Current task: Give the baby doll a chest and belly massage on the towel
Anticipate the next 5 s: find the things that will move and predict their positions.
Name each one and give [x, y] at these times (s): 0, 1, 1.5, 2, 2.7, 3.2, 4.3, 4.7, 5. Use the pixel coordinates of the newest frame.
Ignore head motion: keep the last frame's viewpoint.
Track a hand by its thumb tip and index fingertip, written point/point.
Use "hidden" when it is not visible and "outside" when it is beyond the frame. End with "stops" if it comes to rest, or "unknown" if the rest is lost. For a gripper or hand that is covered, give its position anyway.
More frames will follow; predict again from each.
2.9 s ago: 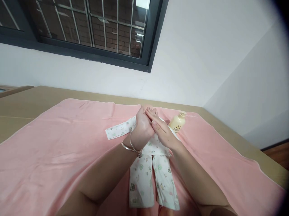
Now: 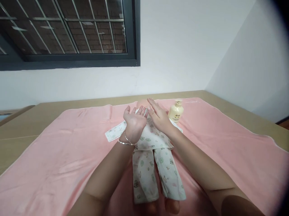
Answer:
baby doll in white patterned pajamas: [151, 142] [147, 139] stops
left hand: [130, 106]/[135, 105] [123, 113]/[123, 114] [131, 107]/[134, 105] [136, 109]/[141, 110] [137, 108]/[138, 106] [134, 109]/[134, 105] [134, 106]/[137, 108] [143, 114]/[143, 110] [143, 114]/[140, 111]
right hand: [148, 107]/[146, 97] [145, 117]/[145, 110] [145, 116]/[145, 109] [146, 117]/[148, 111] [142, 124]/[138, 118] [142, 124]/[136, 119] [148, 115]/[147, 110] stops

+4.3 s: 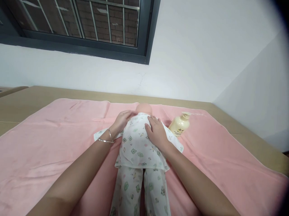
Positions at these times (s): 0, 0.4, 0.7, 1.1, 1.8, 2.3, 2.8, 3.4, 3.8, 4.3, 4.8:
left hand: [133, 110]/[136, 112] [141, 121]/[143, 116] [141, 121]/[139, 116] [141, 125]/[143, 126] [141, 124]/[139, 125] [142, 123]/[141, 124] [142, 123]/[142, 122] [141, 123]/[140, 119] [141, 123]/[140, 119] [141, 123]/[139, 120] [139, 123]/[138, 121]
right hand: [147, 123]/[147, 116] [146, 124]/[150, 117] [146, 123]/[149, 115] [146, 128]/[147, 120] [147, 126]/[148, 124] [147, 125]/[148, 124] [147, 123]/[147, 118] [145, 124]/[149, 117] [145, 124]/[149, 117] [145, 124]/[149, 117] [145, 126]/[147, 120]

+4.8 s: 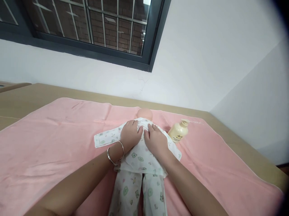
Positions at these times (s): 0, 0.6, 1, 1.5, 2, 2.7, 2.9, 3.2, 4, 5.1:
left hand: [140, 126]/[140, 125] [142, 126]/[141, 123] [143, 127]/[142, 128] [141, 127]/[141, 125] [141, 127]/[141, 124] [141, 127]/[141, 127] [142, 126]/[141, 123] [144, 128]/[143, 128] [143, 127]/[141, 127] [180, 122]/[184, 124]
right hand: [147, 130]/[149, 124] [147, 129]/[149, 124] [147, 130]/[146, 125] [146, 129]/[149, 122] [147, 129]/[149, 122] [147, 131]/[147, 125] [147, 129]/[149, 122] [147, 131]/[147, 124] [146, 131]/[150, 123] [196, 124]/[191, 116]

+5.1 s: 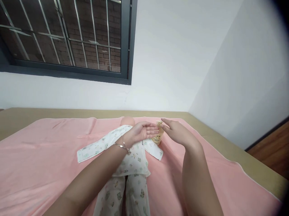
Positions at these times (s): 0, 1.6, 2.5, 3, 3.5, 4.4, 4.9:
left hand: [152, 124]/[156, 125] [136, 122]/[137, 120] unknown
right hand: [162, 124]/[161, 118] [157, 122]/[155, 123] [99, 141]/[108, 124] [98, 143]/[103, 123] [107, 138]/[114, 118] [130, 132]/[128, 121] [126, 136]/[132, 129]

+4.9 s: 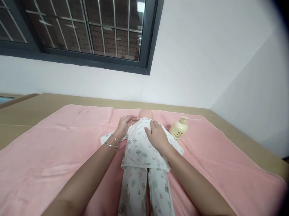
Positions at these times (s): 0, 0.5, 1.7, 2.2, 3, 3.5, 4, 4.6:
left hand: [133, 115]/[137, 118] [141, 122]/[142, 122] [141, 124]/[143, 122] [143, 125]/[143, 123] [143, 126]/[146, 123] [145, 125]/[145, 121] [143, 126]/[142, 124] [143, 126]/[143, 122]
right hand: [146, 128]/[151, 121] [145, 132]/[149, 123] [146, 132]/[150, 124] [147, 126]/[150, 121] [148, 127]/[147, 122] [149, 127]/[149, 121] [148, 128]/[150, 127] [149, 127]/[150, 121]

